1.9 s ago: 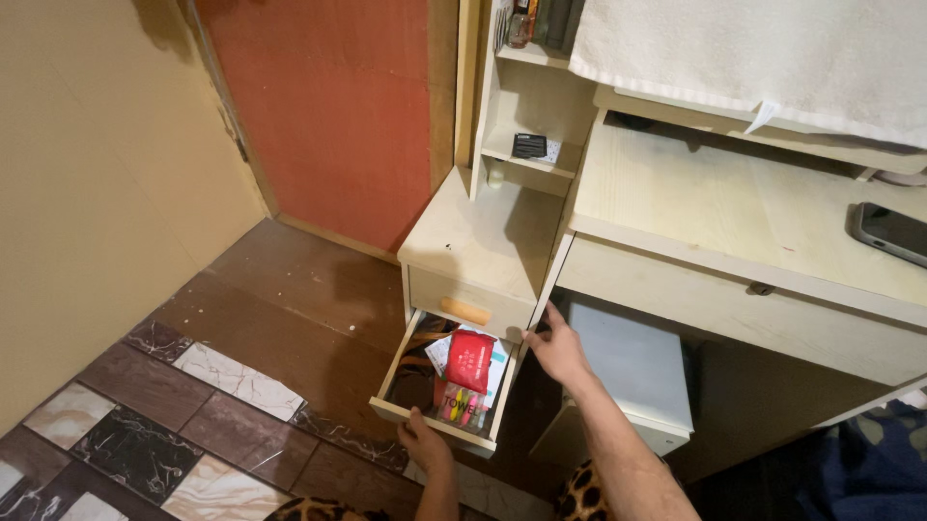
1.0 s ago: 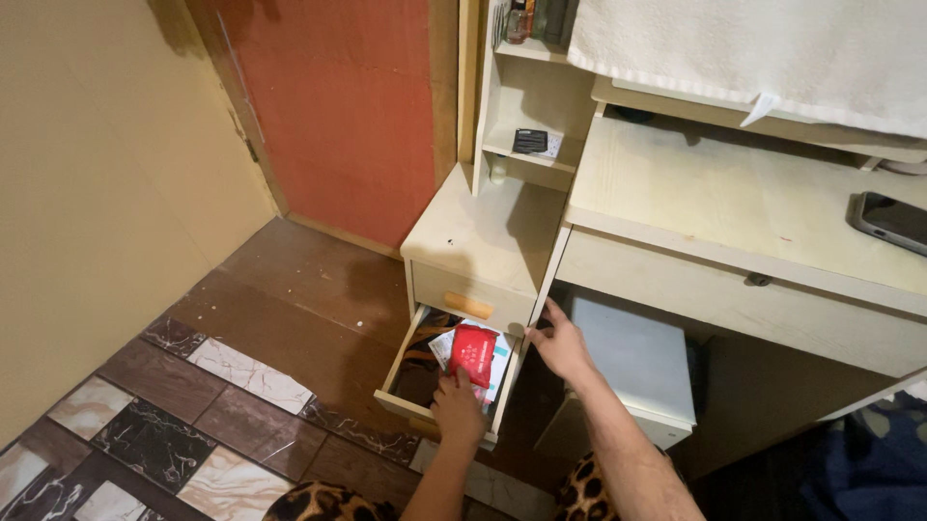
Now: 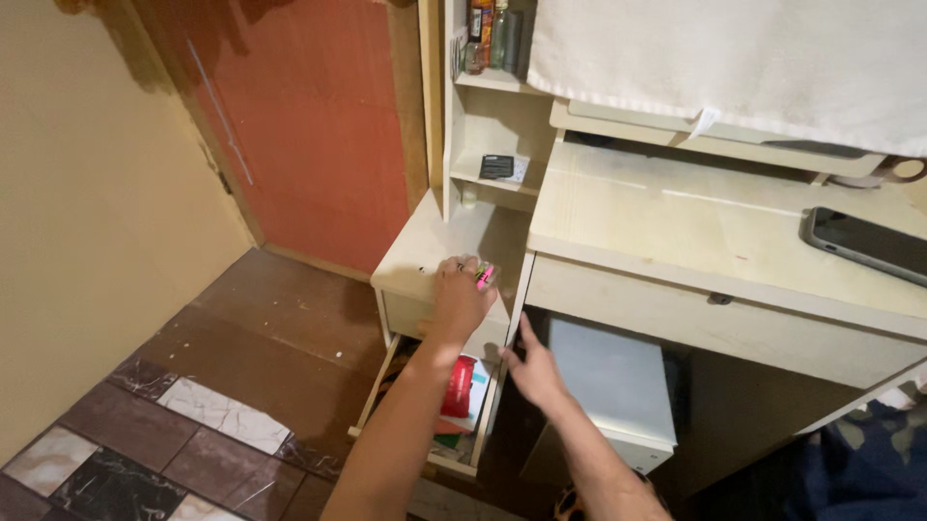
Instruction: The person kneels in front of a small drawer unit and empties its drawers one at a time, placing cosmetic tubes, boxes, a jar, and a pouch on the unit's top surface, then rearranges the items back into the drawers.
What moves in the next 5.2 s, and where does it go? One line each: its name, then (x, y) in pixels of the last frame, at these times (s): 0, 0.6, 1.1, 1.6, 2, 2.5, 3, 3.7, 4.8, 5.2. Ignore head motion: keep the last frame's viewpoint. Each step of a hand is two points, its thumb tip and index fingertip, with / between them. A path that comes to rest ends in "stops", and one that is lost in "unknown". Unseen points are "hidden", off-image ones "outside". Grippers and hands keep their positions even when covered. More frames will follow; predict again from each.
clear pack of colorful tubes: (479, 274) (504, 263) stops
red wipes packet: (459, 386) (459, 386) (456, 383) (455, 383) (454, 386) (446, 339) (459, 269) (450, 257) (431, 254) (431, 254)
white printed sachet: (411, 379) (411, 379) (411, 379) (411, 379) (411, 379) (411, 379) (411, 379) (411, 379) (464, 371) (463, 363)
left hand: (493, 289)/(477, 259) (486, 269)/(469, 244) (395, 350)/(384, 308) (400, 364)/(393, 321) (420, 360)/(408, 312) (435, 347)/(431, 309) (452, 358)/(446, 315) (453, 365)/(457, 334) (463, 403)/(469, 361) (462, 379)/(470, 361)
right hand: (501, 351)/(527, 311) (491, 400)/(502, 361) (465, 393)/(480, 377) (453, 398)/(494, 364) (460, 392)/(487, 367) (478, 340)/(488, 314) (480, 276)/(482, 256) (460, 278)/(484, 254) (515, 357)/(519, 340) (515, 361)/(516, 345)

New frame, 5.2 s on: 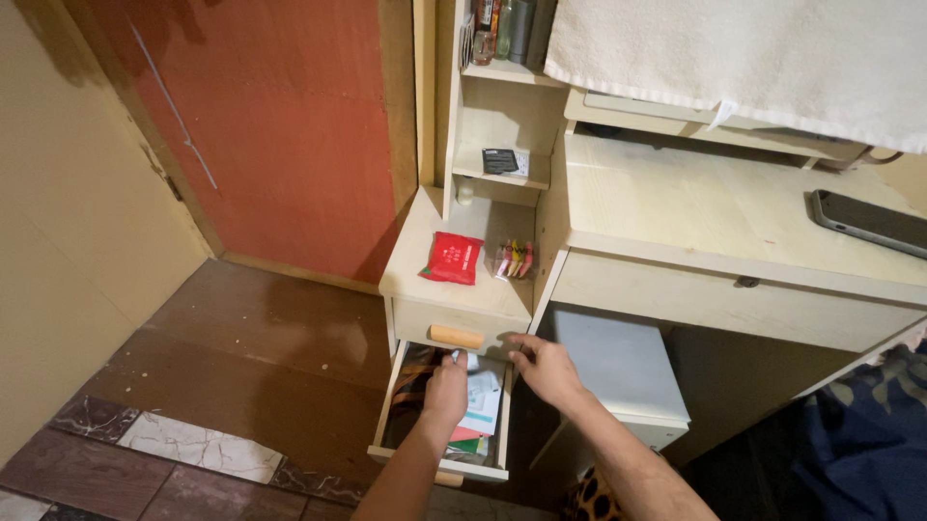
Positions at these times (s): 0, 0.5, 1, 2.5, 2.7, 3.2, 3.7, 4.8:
white printed sachet: (466, 363) (470, 343) (473, 264) (474, 274) stops
white and teal booklet: (481, 401) (481, 401) (481, 401) (474, 396) (475, 396) (476, 393) (473, 400) (431, 262)
left hand: (455, 378)/(461, 359) (454, 339)/(452, 328) (459, 258)/(460, 251) (467, 398)/(448, 381) (476, 410)/(446, 375) (473, 399)/(452, 368) (456, 395)/(451, 380) (402, 263)/(401, 259)
right hand: (514, 355)/(511, 339) (513, 345)/(510, 330) (521, 336)/(519, 326) (511, 373)/(503, 320) (510, 374)/(504, 321) (505, 376)/(503, 320) (504, 374)/(502, 319) (498, 373)/(495, 317)

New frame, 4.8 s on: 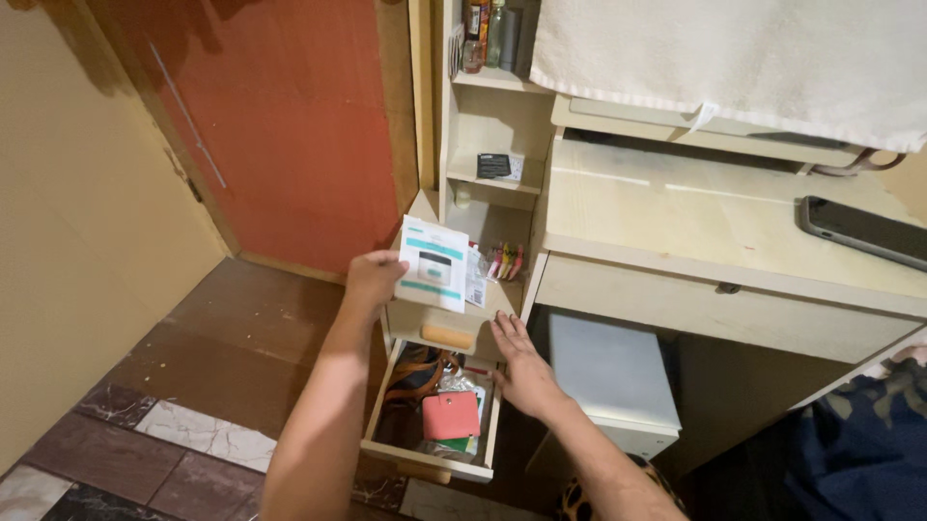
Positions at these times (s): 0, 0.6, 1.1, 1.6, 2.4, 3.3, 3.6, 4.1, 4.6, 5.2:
white and teal booklet: (432, 263) (459, 259) stops
pink wallet: (450, 415) (450, 415) (450, 415) (450, 415) (461, 416) (465, 429) (461, 416) (416, 318) (384, 262) (407, 260)
left hand: (405, 265)/(405, 261) (439, 249)/(433, 244) (428, 246)/(424, 242) (457, 375)/(456, 373) (447, 445)/(454, 393) (459, 415)/(465, 411) (455, 415)/(461, 397) (400, 314)/(406, 299) (373, 257)/(370, 252) (395, 254)/(387, 255)

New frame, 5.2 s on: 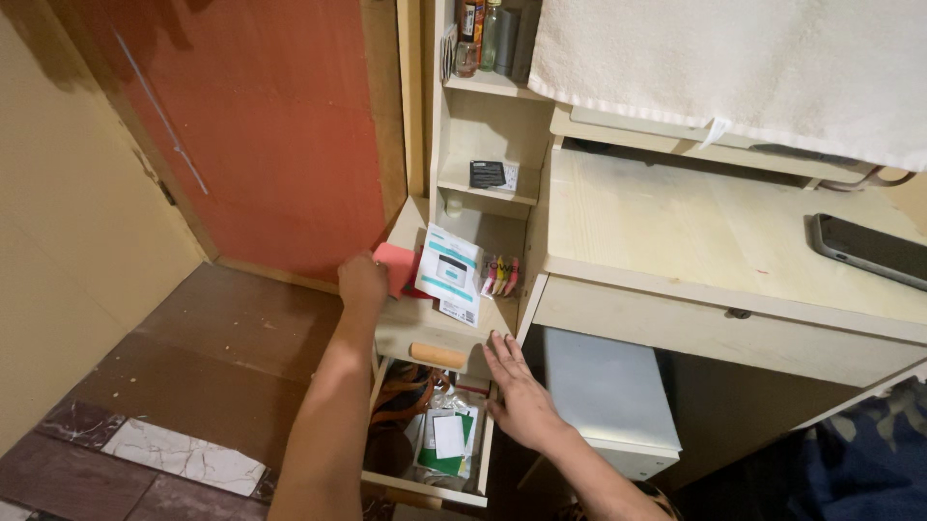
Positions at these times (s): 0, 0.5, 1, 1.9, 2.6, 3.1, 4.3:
dark brown round jar: (387, 450) (387, 450) (384, 446) (380, 440) (448, 339) (490, 307) (491, 293)
left hand: (382, 260)/(374, 262) (371, 289)/(358, 281) (415, 426)/(406, 415) (404, 457)/(398, 424) (445, 358)/(443, 311) (494, 318)/(491, 281) (436, 408)/(429, 400)
right hand: (491, 406)/(485, 345) (492, 403)/(486, 343) (493, 396)/(488, 339) (489, 397)/(483, 339) (489, 405)/(478, 353) (502, 409)/(494, 368) (499, 404)/(494, 370)

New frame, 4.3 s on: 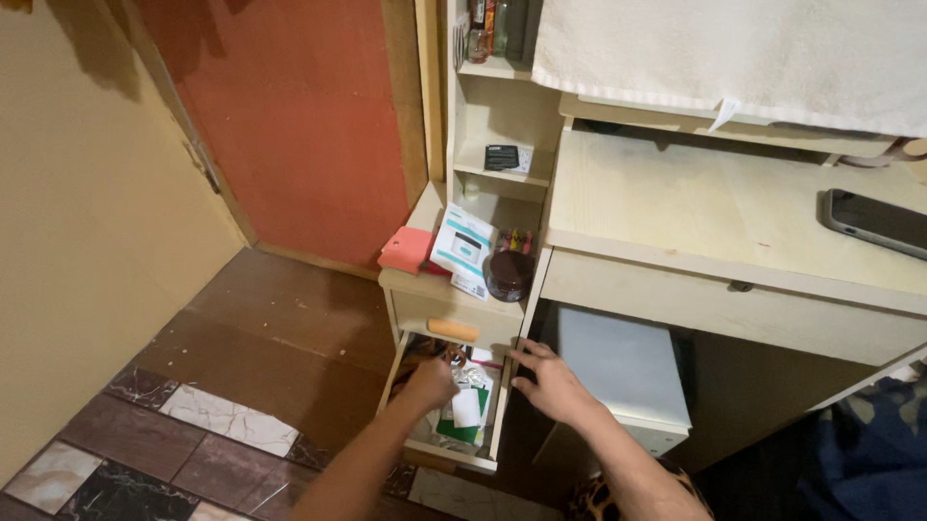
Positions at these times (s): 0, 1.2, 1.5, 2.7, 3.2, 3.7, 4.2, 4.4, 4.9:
stack of papers with green card: (463, 412) (467, 410) (468, 410) (473, 412) (472, 413) (472, 412) (462, 413) (456, 418) (465, 383)
left hand: (457, 387)/(450, 379) (477, 415)/(445, 403) (480, 407)/(458, 405) (482, 406)/(463, 409) (488, 406)/(483, 404) (488, 401)/(484, 393) (469, 401)/(470, 394) (461, 408)/(461, 410) (465, 380)/(468, 384)
right hand: (516, 383)/(511, 350) (516, 386)/(509, 353) (514, 386)/(509, 353) (510, 388)/(507, 357) (508, 388)/(504, 357) (512, 387)/(506, 355) (517, 391)/(512, 359) (515, 392)/(508, 363) (504, 361)/(500, 392)

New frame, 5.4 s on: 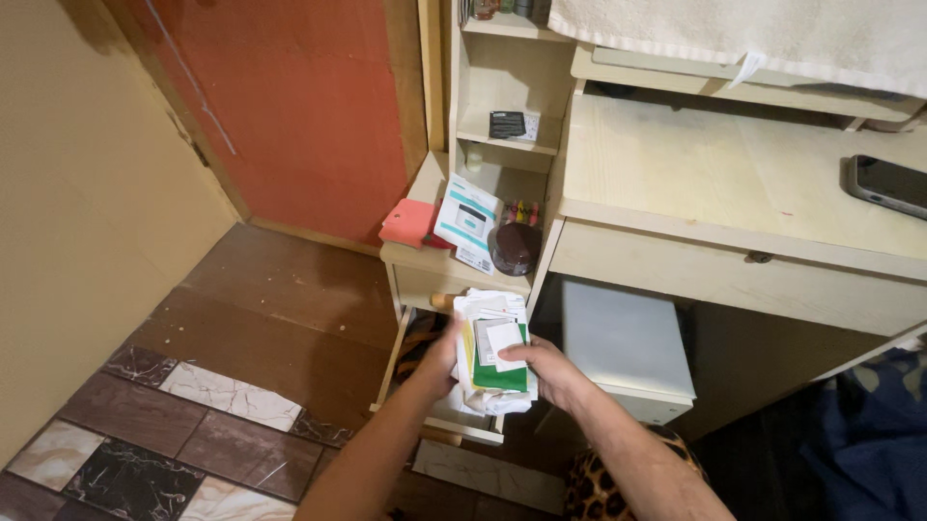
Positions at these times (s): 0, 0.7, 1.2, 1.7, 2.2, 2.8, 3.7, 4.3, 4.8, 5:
stack of papers with green card: (494, 352) (500, 356) (497, 359) (502, 356) (496, 349) (491, 353) (476, 328) (437, 212) (462, 216) (470, 215)
left hand: (459, 315)/(487, 323) (458, 374)/(465, 376) (481, 359)/(498, 362) (481, 343)/(493, 346) (465, 330)/(479, 330) (490, 353)/(491, 338) (469, 329)/(475, 313) (437, 211)/(436, 192) (462, 213)/(448, 201) (475, 213)/(451, 198)
right hand: (503, 353)/(495, 342) (512, 360)/(501, 345) (506, 364)/(501, 344) (510, 360)/(503, 339) (504, 354)/(499, 336) (495, 351)/(493, 333) (515, 326)/(497, 322) (528, 327)/(529, 302) stops

